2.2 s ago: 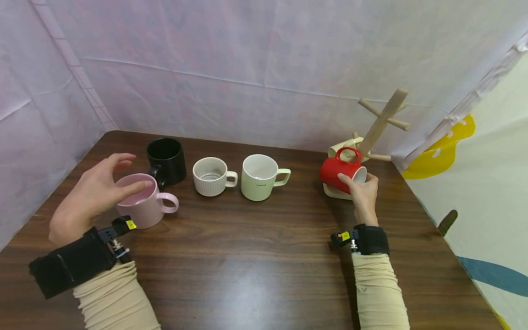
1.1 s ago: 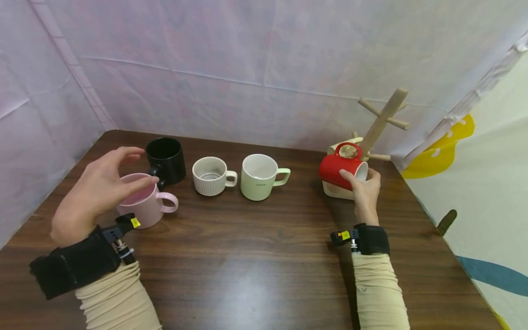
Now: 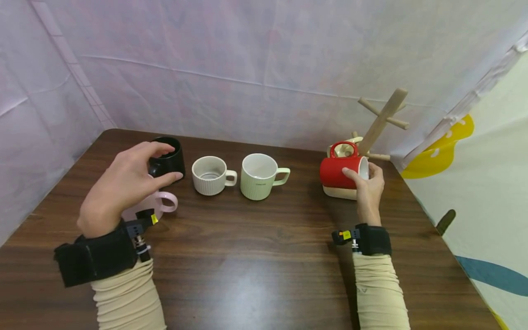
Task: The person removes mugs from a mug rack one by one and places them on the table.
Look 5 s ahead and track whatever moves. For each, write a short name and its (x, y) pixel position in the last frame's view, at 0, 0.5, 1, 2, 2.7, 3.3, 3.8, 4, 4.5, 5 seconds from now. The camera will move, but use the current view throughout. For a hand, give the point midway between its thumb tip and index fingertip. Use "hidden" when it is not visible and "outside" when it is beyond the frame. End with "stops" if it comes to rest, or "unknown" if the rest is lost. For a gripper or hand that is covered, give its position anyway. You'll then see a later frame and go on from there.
left hand: (176, 163) (188, 165) (202, 167) (229, 174) (240, 179) (250, 181) (255, 184) (258, 185) (263, 188) (268, 191)
right hand: (353, 164) (355, 159) (357, 157) (358, 155) (359, 155) (357, 155) (354, 156) (353, 157) (349, 159) (349, 160)

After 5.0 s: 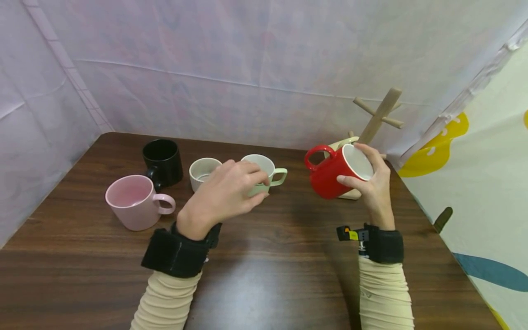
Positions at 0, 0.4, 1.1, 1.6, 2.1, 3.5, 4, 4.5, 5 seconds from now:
red mug with white interior: (341, 171) (340, 172) (337, 175) (334, 179) (333, 181) (330, 188) (329, 190) (326, 194) (324, 197)
left hand: (265, 191) (268, 193) (275, 196) (278, 195) (280, 191) (289, 187) (290, 187) (293, 191) (295, 197)
right hand: (345, 159) (344, 160) (339, 164) (336, 167) (334, 170) (330, 176) (328, 178) (325, 183) (321, 187)

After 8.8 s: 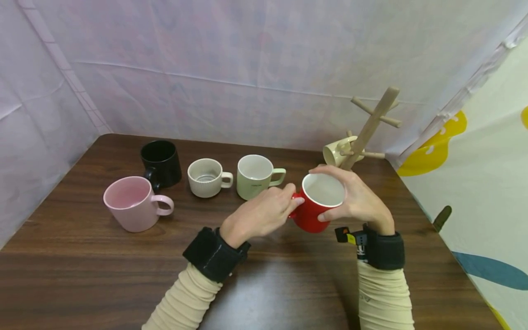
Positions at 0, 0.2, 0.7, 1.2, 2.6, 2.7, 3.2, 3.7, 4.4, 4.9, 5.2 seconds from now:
red mug with white interior: (318, 202) (318, 201) (317, 200) (317, 199) (308, 192) (305, 192) (282, 189) (273, 192) (252, 197) (241, 200) (236, 201)
left hand: (294, 204) (294, 203) (294, 202) (293, 201) (283, 196) (281, 196) (259, 197) (251, 200) (230, 207) (219, 210) (215, 211)
right hand: (312, 192) (312, 192) (312, 191) (311, 189) (342, 159) (344, 158) (352, 153) stops

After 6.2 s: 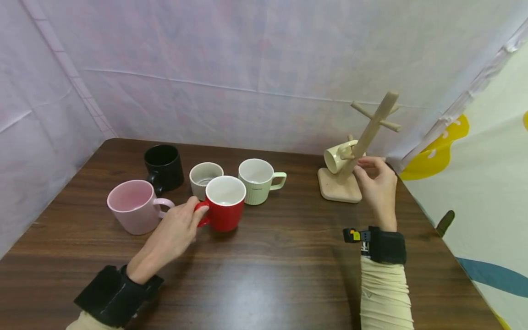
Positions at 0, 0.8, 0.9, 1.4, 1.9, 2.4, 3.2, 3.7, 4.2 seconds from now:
red mug with white interior: (223, 204) (215, 207) (215, 207) (215, 208) (211, 208) stops
left hand: (204, 214) (198, 216) (198, 217) (197, 218) (195, 218) (194, 217) (190, 221) (189, 220) (190, 209)

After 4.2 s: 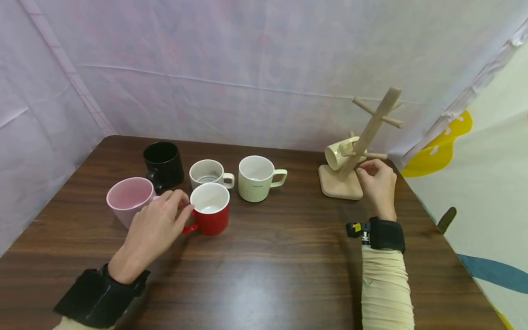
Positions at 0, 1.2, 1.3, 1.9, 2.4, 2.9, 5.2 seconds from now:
left hand: (190, 207) (223, 226) (225, 229) (247, 236) (273, 237) (279, 243) (288, 261)
right hand: (357, 168) (360, 169) (360, 169) (361, 161) (363, 162) (359, 159) (350, 155)

